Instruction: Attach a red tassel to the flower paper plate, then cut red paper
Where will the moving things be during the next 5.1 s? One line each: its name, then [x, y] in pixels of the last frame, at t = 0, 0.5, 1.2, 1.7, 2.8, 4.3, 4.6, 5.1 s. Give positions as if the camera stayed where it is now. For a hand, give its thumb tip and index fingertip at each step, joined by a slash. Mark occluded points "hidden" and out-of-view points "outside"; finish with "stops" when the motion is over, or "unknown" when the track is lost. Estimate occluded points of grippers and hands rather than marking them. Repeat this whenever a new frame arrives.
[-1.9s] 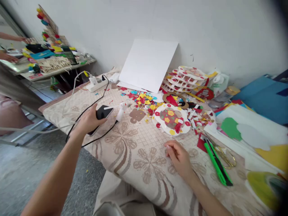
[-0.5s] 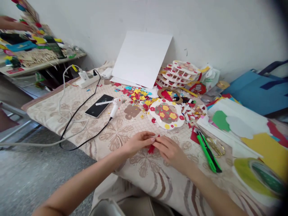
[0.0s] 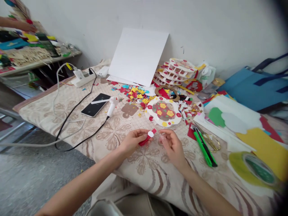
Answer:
red tassel with white top: [147, 139] [155, 149] [158, 152] [165, 154] [172, 150] [187, 137] [189, 136] [186, 137]
white hot glue gun: [112, 105] [112, 105] [112, 105] [112, 105] [130, 126] [153, 131] [156, 133] [155, 133]
left hand: [151, 136]/[150, 133] [163, 142]/[160, 146] [166, 146]/[160, 149] [125, 124]/[124, 129] [133, 135]/[130, 136] [152, 138]/[151, 134] [154, 140]/[154, 134] [154, 140]/[153, 135]
right hand: [162, 137]/[160, 132] [161, 137]/[163, 142] [163, 139]/[164, 144] [164, 140]/[163, 141] [167, 142]/[170, 141] [181, 140]/[182, 139] [182, 139]/[182, 137] [179, 139]/[178, 139]

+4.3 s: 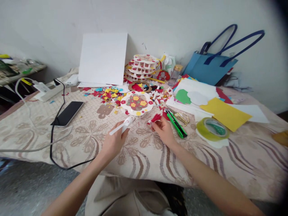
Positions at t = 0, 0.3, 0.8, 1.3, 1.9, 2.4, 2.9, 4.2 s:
red tassel with white top: [155, 119] [157, 118] [155, 120] [148, 116] [148, 117] [150, 117] [141, 128] [134, 127]
white hot glue gun: [127, 123] [130, 124] [130, 124] [130, 123] [131, 125] [121, 127] hidden [84, 114]
left hand: [127, 129]/[127, 126] [128, 130]/[129, 125] [129, 131]/[129, 126] [129, 130]/[129, 126] [130, 131]/[129, 126] [121, 132]/[121, 129] unknown
right hand: [151, 123]/[153, 122] [152, 122]/[153, 120] [150, 123]/[150, 123] [148, 121]/[144, 117] [147, 121]/[144, 116] [149, 120]/[147, 118] [145, 129]/[137, 127] [139, 128]/[131, 124]

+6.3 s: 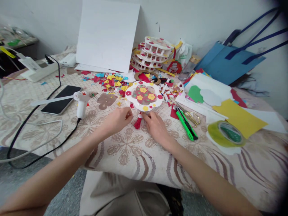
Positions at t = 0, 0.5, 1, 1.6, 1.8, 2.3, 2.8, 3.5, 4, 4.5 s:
left hand: [132, 117]/[131, 119] [136, 122]/[137, 122] [132, 120]/[131, 124] [137, 125]/[137, 125] [137, 125]/[137, 125] [139, 124]/[139, 125] [135, 110]/[136, 110] [123, 111]/[124, 112] [141, 124]/[139, 124] [136, 122]/[137, 122]
right hand: [147, 121]/[141, 114] [147, 120]/[141, 115] [146, 120]/[140, 115] [148, 120]/[142, 112] [148, 120]/[143, 113] [151, 119]/[146, 115] [160, 112]/[160, 119] [155, 117]/[155, 121] [147, 123]/[145, 124] [157, 114]/[158, 115]

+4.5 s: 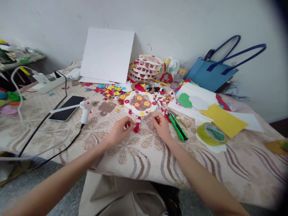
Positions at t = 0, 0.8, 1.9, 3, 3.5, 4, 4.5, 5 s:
yellowish tape roll: [212, 134] [212, 134] [212, 134] [212, 134] [212, 134] [199, 130] [196, 133] [196, 135]
left hand: [133, 125]/[133, 125] [135, 118]/[148, 131] [140, 128]/[138, 129] [134, 126]/[134, 130] [154, 144]/[158, 143] [175, 142]/[178, 145] [172, 139]/[177, 145] [174, 145]/[176, 149]
right hand: [151, 118]/[152, 119] [140, 128]/[138, 128] [151, 122]/[149, 123] [209, 131]/[207, 132] [218, 133]/[224, 136] [198, 136]/[200, 129] [193, 137]/[197, 130] [193, 139]/[196, 134]

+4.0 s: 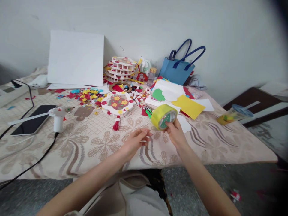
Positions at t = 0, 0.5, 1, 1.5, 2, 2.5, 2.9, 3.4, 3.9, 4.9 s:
yellowish tape roll: [164, 117] [161, 120] [161, 121] [157, 123] [160, 127] [161, 130] [162, 136] [160, 142] [158, 138] [137, 152]
left hand: [147, 131]/[150, 132] [146, 129]/[149, 133] [147, 133]/[147, 136] [147, 135]/[146, 137] [147, 137]/[144, 140] [145, 136]/[143, 141] [145, 139]/[143, 144] [141, 142]/[141, 144] [136, 140]/[135, 145] [129, 134]/[126, 139]
right hand: [165, 122]/[167, 116] [161, 124]/[163, 118] [161, 126]/[163, 121] [159, 127]/[160, 122] [159, 129]/[162, 125] [160, 130]/[161, 126] [159, 131]/[162, 124] [157, 132]/[160, 125] [157, 130]/[160, 124] [158, 122]/[157, 121]

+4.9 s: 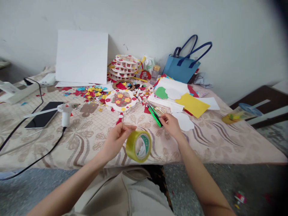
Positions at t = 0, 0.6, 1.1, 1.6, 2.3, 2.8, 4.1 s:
yellowish tape roll: [139, 146] [144, 123] [143, 122] [143, 122] [141, 125] [141, 125] [145, 126]
gold-handled scissors: [158, 110] [157, 109] [170, 108] [165, 120] [155, 117] [154, 118] [153, 126]
left hand: [132, 129]/[129, 134] [141, 112]/[138, 114] [142, 111]/[137, 111] [142, 111]/[135, 109] [139, 113]/[136, 114] [142, 112]/[135, 111] [145, 118]/[141, 115]
right hand: [160, 119]/[160, 118] [158, 111]/[161, 109] [172, 114]/[170, 112] [165, 129]/[166, 122] [156, 127]/[159, 120] [156, 123]/[159, 119] [142, 130]/[148, 130]

